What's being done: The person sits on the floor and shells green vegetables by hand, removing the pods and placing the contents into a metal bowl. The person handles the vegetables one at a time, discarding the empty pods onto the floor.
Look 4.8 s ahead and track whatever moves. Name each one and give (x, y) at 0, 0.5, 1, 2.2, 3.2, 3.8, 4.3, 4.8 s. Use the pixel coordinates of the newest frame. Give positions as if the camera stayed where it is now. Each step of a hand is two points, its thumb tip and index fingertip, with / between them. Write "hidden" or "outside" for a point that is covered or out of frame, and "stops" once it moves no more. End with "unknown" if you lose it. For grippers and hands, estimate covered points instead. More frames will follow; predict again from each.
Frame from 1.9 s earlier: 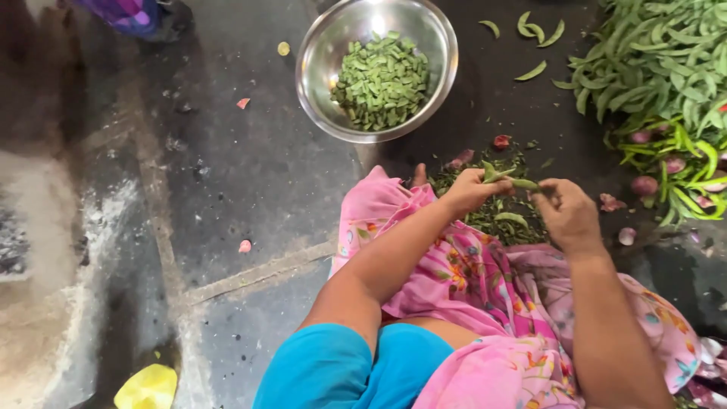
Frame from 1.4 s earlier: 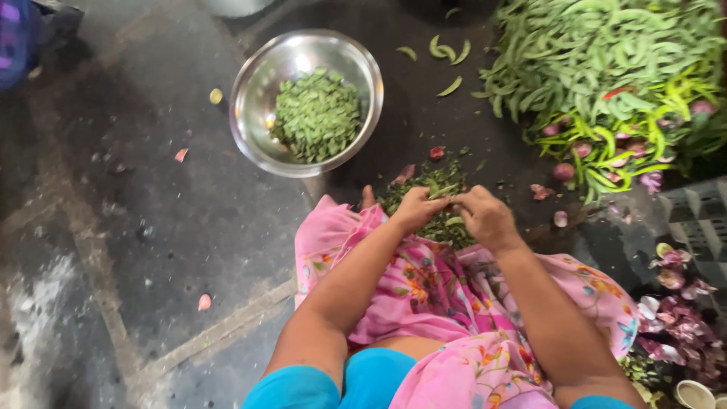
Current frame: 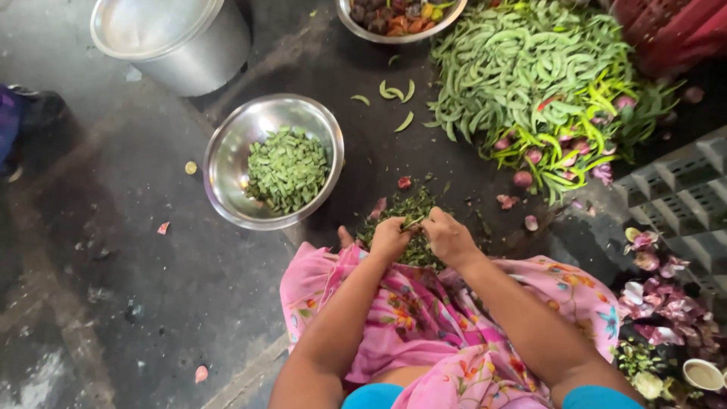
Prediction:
handful of green bean pods: (413, 223) (387, 201) (412, 208) (395, 209) (406, 212) (398, 231) (390, 223) (388, 220)
left hand: (417, 228)/(415, 224) (404, 202)/(405, 202) (423, 212)/(427, 212) (407, 213)/(414, 214) (415, 221)/(415, 217) (398, 235)/(392, 234) (400, 227)/(403, 223) (394, 224)/(398, 219)
right hand: (426, 229)/(427, 228) (496, 166)/(495, 168) (434, 204)/(430, 204) (469, 190)/(469, 190) (426, 231)/(414, 213) (405, 239)/(406, 234) (414, 227)/(402, 225) (396, 225)/(394, 225)

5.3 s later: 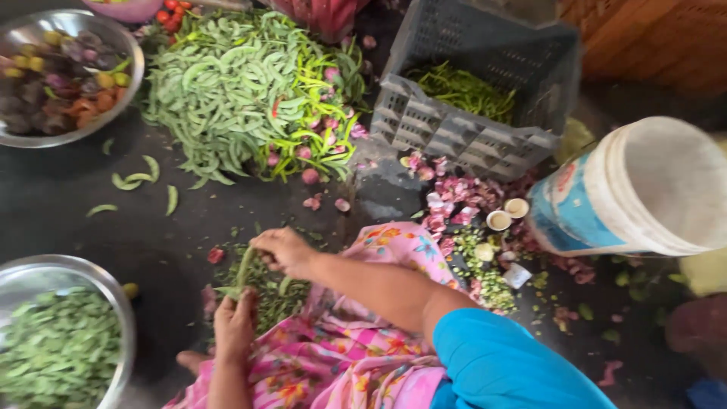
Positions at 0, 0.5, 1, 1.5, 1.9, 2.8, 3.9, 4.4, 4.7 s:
handful of green bean pods: (240, 281) (231, 289) (249, 287) (227, 296) (225, 299) (215, 308) (199, 299) (240, 284) (251, 287)
left hand: (247, 291)/(255, 291) (226, 296)/(228, 288) (246, 296)/(247, 291) (239, 298)/(240, 292) (238, 300)/(240, 298) (234, 296)/(237, 294) (218, 291)/(221, 290) (245, 282)/(250, 273) (256, 285)/(254, 282)
right hand: (251, 240)/(251, 248) (252, 250)/(250, 258) (256, 256)/(256, 256) (254, 291)/(252, 291) (252, 296)/(255, 294) (253, 257)/(254, 255) (282, 196)/(282, 199) (258, 258)/(259, 261) (267, 280)/(262, 278)

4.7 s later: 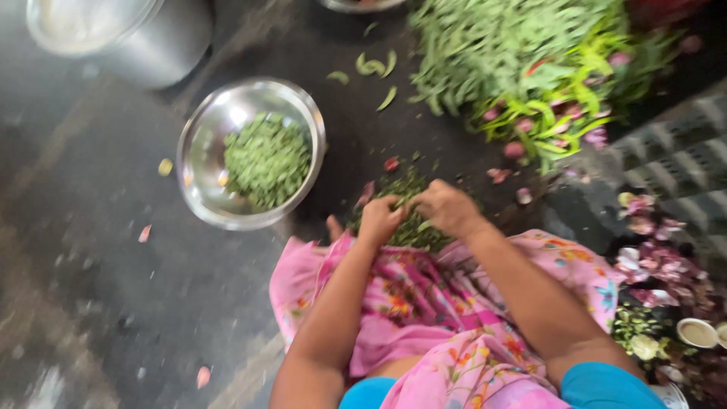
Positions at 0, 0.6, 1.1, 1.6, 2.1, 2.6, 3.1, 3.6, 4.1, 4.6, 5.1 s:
handful of green bean pods: (404, 206) (402, 205) (387, 189) (391, 191) (404, 200) (413, 209) (419, 195) (421, 195) (436, 191) (424, 196) (472, 182)
left hand: (409, 208)/(406, 204) (403, 205)/(404, 209) (397, 192)/(403, 190) (399, 191)/(404, 189) (411, 199)/(410, 198) (410, 216)/(411, 211) (411, 196)/(414, 194) (428, 203)/(427, 201) (420, 198)/(421, 194) (426, 199)/(423, 194) (406, 201)/(404, 190)
right hand: (422, 209)/(419, 205) (413, 212)/(414, 214) (462, 169)/(460, 169) (404, 224)/(406, 219) (418, 209)/(419, 200) (421, 216)/(424, 214) (437, 185)/(433, 188) (428, 192)/(426, 186) (442, 175)/(446, 168) (427, 200)/(424, 198) (474, 159)/(474, 160)

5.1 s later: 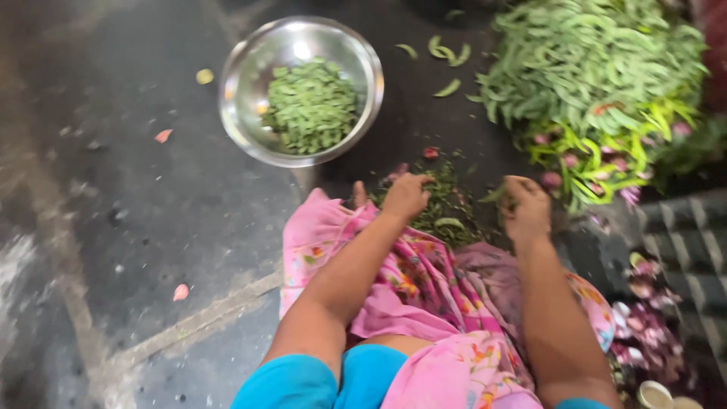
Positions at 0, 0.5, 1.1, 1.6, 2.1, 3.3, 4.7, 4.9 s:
handful of green bean pods: (500, 197) (444, 196) (492, 184) (448, 192) (440, 207) (441, 185) (498, 204) (439, 194)
left hand: (428, 194)/(429, 183) (438, 202)/(441, 199) (425, 186)/(424, 190) (438, 194)/(441, 195) (435, 207)/(431, 207) (438, 184)/(440, 180) (433, 192)/(433, 188) (430, 200)/(429, 195)
right hand: (511, 176)/(510, 177) (457, 195)/(456, 188) (502, 170)/(503, 173) (461, 185)/(459, 189) (438, 213)/(445, 209) (453, 192)/(438, 205) (488, 189)/(487, 178) (446, 199)/(445, 191)

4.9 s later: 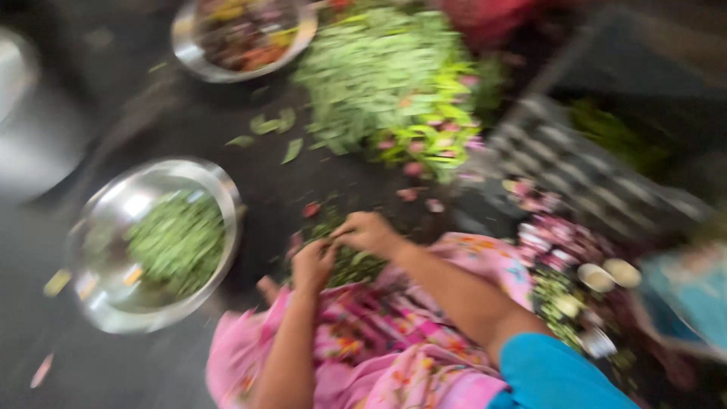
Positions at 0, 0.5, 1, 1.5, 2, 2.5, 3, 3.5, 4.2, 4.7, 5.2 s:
handful of green bean pods: (335, 239) (327, 246) (337, 236) (364, 223) (337, 235) (356, 224) (125, 270) hidden hidden hidden hidden
left hand: (334, 246)/(331, 242) (323, 246)/(326, 251) (337, 243)/(336, 239) (335, 229)/(340, 225) (336, 236)/(338, 234) (349, 227)/(353, 230) (331, 232)/(336, 230) (325, 233)/(329, 227) (346, 257)/(346, 252) (351, 269)/(349, 270) (335, 260)/(335, 246)
right hand: (340, 241)/(336, 234) (333, 247)/(335, 242) (345, 238)/(341, 232) (351, 212)/(354, 217) (343, 239)/(335, 233) (350, 225)/(348, 222) (167, 312)/(133, 282) outside (358, 268)/(358, 265) (354, 276)/(358, 274) (348, 251)/(351, 248)

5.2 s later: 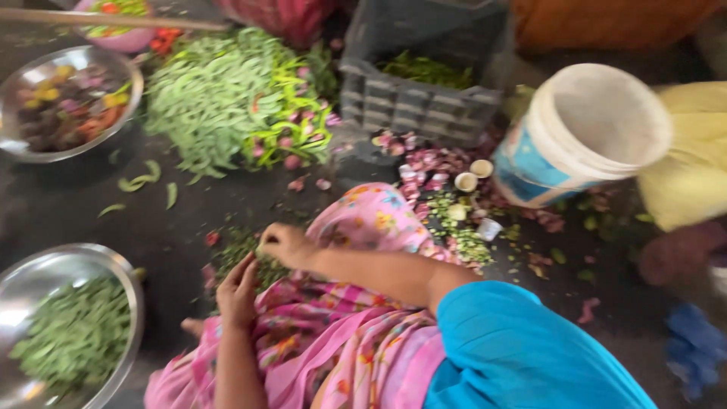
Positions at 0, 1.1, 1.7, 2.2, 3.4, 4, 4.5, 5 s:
steel bowl of cut green beans: (55, 333) (55, 333) (55, 333) (55, 333) (64, 323) outside stops
flat green bean pod: (257, 252) hidden (283, 189) (262, 247) (288, 252) (280, 241) (267, 215) (273, 189)
left hand: (253, 265)/(249, 255) (258, 230)/(263, 223) (223, 268)/(212, 258) (158, 273)/(149, 273) (161, 347)/(128, 362) (158, 334)/(129, 337) (254, 260)/(211, 292) (268, 292)/(249, 286)
right hand: (253, 246)/(257, 243) (273, 256)/(269, 263) (286, 196)/(287, 196) (275, 251)/(276, 252) (299, 250)/(305, 249) (292, 242)/(295, 241) (277, 220)/(281, 222) (276, 196)/(279, 197)

